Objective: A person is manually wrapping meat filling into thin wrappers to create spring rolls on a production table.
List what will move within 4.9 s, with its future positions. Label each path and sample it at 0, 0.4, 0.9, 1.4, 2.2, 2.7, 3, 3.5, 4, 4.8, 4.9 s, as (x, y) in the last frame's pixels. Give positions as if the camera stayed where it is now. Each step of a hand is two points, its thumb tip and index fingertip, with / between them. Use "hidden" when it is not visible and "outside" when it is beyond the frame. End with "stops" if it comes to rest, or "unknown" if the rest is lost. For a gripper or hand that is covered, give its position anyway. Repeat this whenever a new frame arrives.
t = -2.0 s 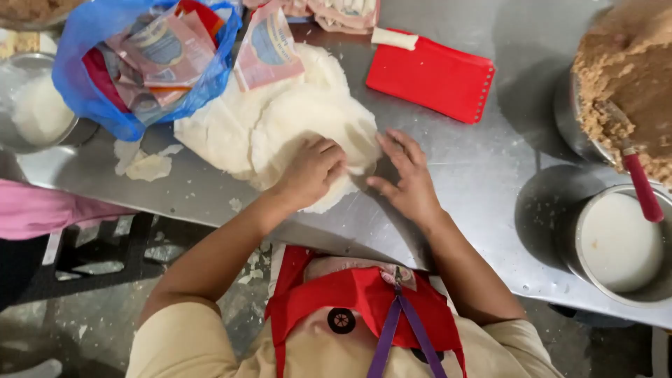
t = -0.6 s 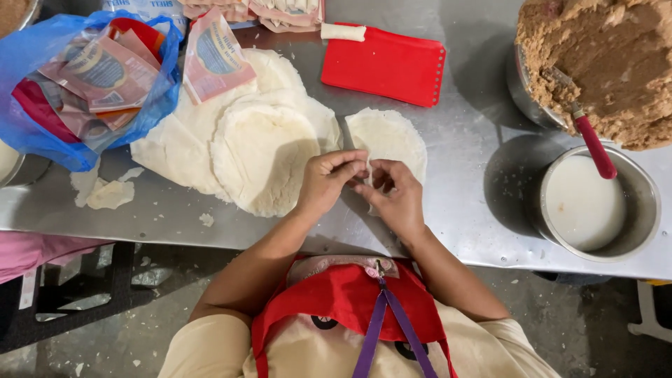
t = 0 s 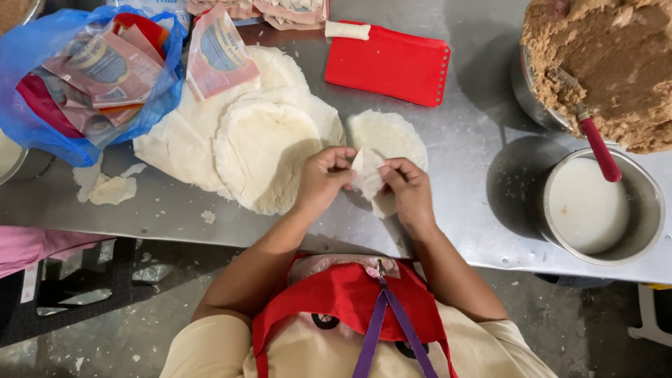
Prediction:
fork with red handle: (586, 120) (586, 120) (586, 120) (586, 120) (586, 120) (586, 120) (586, 120) (586, 120) (622, 99) (526, 134) (460, 159)
thin round spring roll wrapper: (386, 155) (397, 154) (394, 162) (385, 175) (406, 173) (432, 179) (428, 148) (432, 175) (399, 147) stops
thin round spring roll wrapper: hidden (369, 174) (361, 161) (362, 155) (347, 161) (278, 121) (283, 117) stops
left hand: (355, 173)/(354, 153) (358, 178)/(359, 162) (352, 155)/(357, 144) (357, 168)/(354, 149) (325, 130)/(331, 134) (245, 98)/(239, 89) (313, 120)/(287, 85) (414, 184)/(418, 164) (391, 194)/(396, 183) (388, 185)/(387, 188) (386, 185)/(387, 188)
right hand: (383, 168)/(380, 167) (387, 166)/(388, 150) (399, 159)/(391, 157) (393, 158)/(389, 158) (435, 148)/(431, 159) (458, 147)/(459, 159) (452, 131)/(450, 119) (546, 165)/(559, 149) (637, 126)/(642, 102) (535, 160)/(530, 145) (472, 185)/(464, 165)

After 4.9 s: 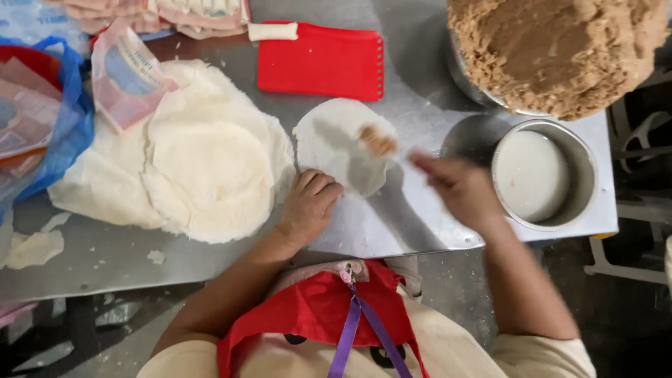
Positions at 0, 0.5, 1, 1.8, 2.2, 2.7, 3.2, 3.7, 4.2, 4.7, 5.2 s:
fork with red handle: (404, 154) (384, 179) (370, 181) (370, 174) (422, 139) (515, 99) stops
thin round spring roll wrapper: (344, 145) (344, 145) (344, 145) (344, 145) (344, 150) (344, 144) (345, 158) (348, 154) (333, 156) (348, 150) (349, 149)
left hand: (338, 190)/(340, 193) (333, 191)/(333, 197) (338, 198)/(338, 198) (340, 200)/(338, 201) (338, 194)/(337, 197) (347, 172)/(344, 176) (323, 175)/(322, 179) (351, 180)/(354, 173) (335, 211)/(340, 194) (339, 188)/(354, 170) (338, 178)/(347, 170)
right hand: (421, 178)/(409, 159) (407, 188)/(389, 177) (390, 193)/(378, 180) (398, 201)/(383, 183) (445, 165)/(437, 147) (391, 160)/(408, 138) (367, 179)/(368, 178) (364, 197)/(371, 194) (346, 186)/(349, 171) (351, 189)/(352, 174) (348, 196)/(346, 173)

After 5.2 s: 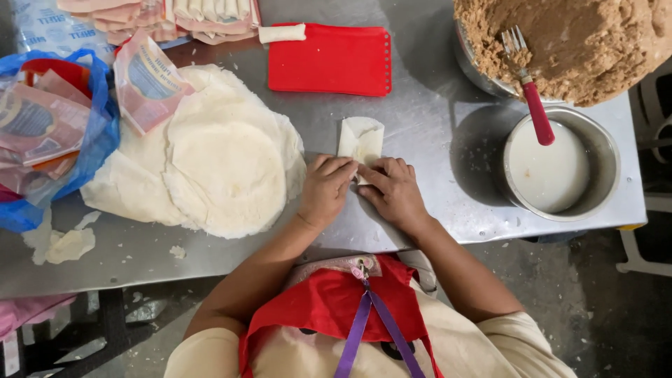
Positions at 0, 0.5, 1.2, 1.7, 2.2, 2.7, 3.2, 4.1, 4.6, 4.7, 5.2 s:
thin round spring roll wrapper: (361, 144) (368, 162) (363, 170) (367, 165) (368, 157) (370, 155) (369, 155) (379, 135) (368, 136) (368, 133) (291, 80)
left hand: (350, 171)/(358, 163) (356, 189)/(366, 187) (361, 196)/(370, 193) (359, 182)/(359, 183) (365, 177)/(369, 175) (363, 165)/(367, 162) (358, 156)/(363, 150) (366, 147)/(376, 126) (367, 144)/(373, 129) (362, 137)/(369, 127) (280, 48)/(285, 36)
right hand: (360, 190)/(358, 167) (496, 194)/(518, 182) (357, 171)/(358, 146) (371, 188)/(374, 183) (369, 186)/(375, 175) (376, 157)/(382, 156) (378, 161)/(381, 155) (394, 140)/(381, 126) (372, 143)/(375, 130) (370, 141)/(377, 129) (379, 132)/(388, 111)

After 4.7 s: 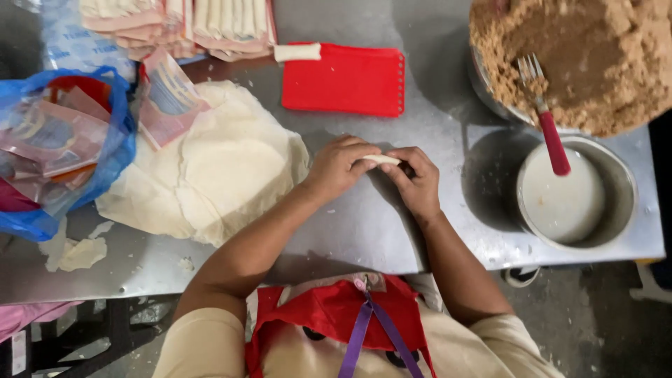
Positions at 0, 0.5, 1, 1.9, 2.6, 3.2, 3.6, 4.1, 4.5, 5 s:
fork with red handle: (545, 113) (545, 113) (545, 113) (545, 113) (545, 113) (533, 90) (574, 38) (530, 80) (402, 216) (411, 217)
finished spring roll: (297, 53) (305, 52) (318, 89) (300, 92) stops
thin round spring roll wrapper: (380, 160) (304, 106) stops
thin round spring roll wrapper: (242, 153) (242, 153) (242, 153) (253, 169) (347, 210) (386, 179) stops
left hand: (374, 161)/(381, 151) (295, 67)/(301, 56) (311, 97)/(320, 82) (267, 166)/(271, 149) (330, 190)/(334, 170) (379, 218)/(379, 220) (376, 220)/(379, 222) (370, 227)/(377, 219) (364, 221)/(362, 226) (366, 223)/(361, 228)
right hand: (382, 165)/(389, 153) (391, 156)/(401, 136) (392, 157)/(396, 141) (340, 131)/(345, 91) (367, 176)/(368, 184) (536, 128)/(552, 99) (606, 80)/(605, 46) (548, 104)/(545, 82) (426, 231)/(412, 219) (436, 228)/(423, 221)

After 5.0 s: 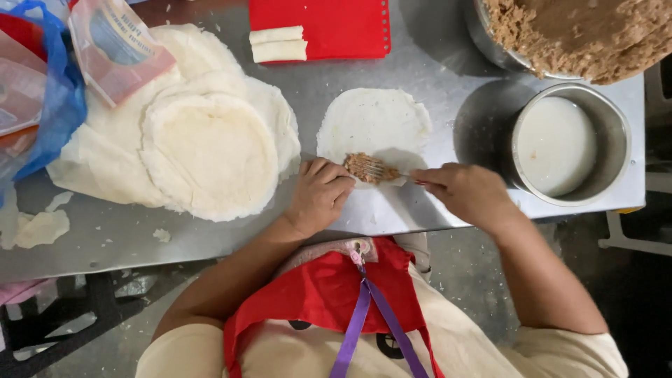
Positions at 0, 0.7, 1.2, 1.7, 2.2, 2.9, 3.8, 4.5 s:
fork with red handle: (401, 174) (498, 103) (548, 34) (555, 54) stops
left hand: (354, 182)/(349, 188) (347, 177)/(349, 187) (364, 147)/(363, 156) (375, 174)/(374, 174) (366, 139)/(379, 128) (364, 166)/(371, 164) (372, 171)/(382, 167) (362, 171)/(387, 171)
right hand: (428, 185)/(414, 178) (510, 136)/(514, 109) (568, 81)/(565, 38) (386, 178)/(383, 170) (392, 179)/(391, 166) (379, 170)/(383, 159) (388, 136)/(389, 108) (496, 157)/(531, 133)

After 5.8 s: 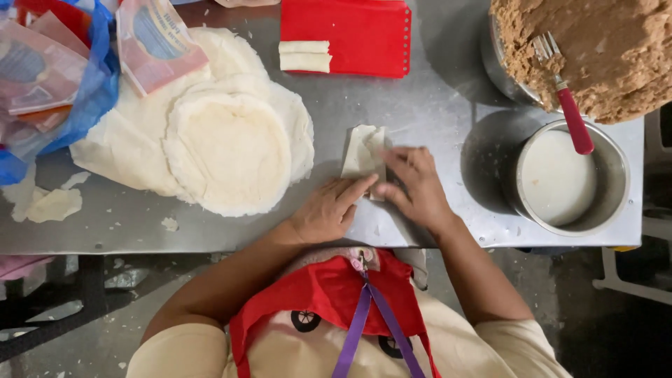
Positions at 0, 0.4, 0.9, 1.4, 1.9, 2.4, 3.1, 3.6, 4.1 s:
thin round spring roll wrapper: (363, 156) (364, 159) (364, 154) (367, 150) (367, 149) (369, 146) (369, 141) (383, 135) (378, 122)
left hand: (355, 202)/(378, 176) (346, 195)/(357, 186) (356, 170)/(356, 167) (360, 182)/(364, 169) (358, 150)/(359, 145) (364, 160)/(362, 153) (353, 124)/(350, 128) (370, 155)/(375, 128) (354, 129)/(376, 113)
right hand: (374, 191)/(380, 154) (369, 199)/(371, 186) (374, 178)/(377, 165) (369, 183)/(371, 168) (374, 156)/(380, 150) (365, 165)/(372, 152) (385, 121)/(383, 120) (398, 125)/(382, 125) (488, 162)/(508, 133)

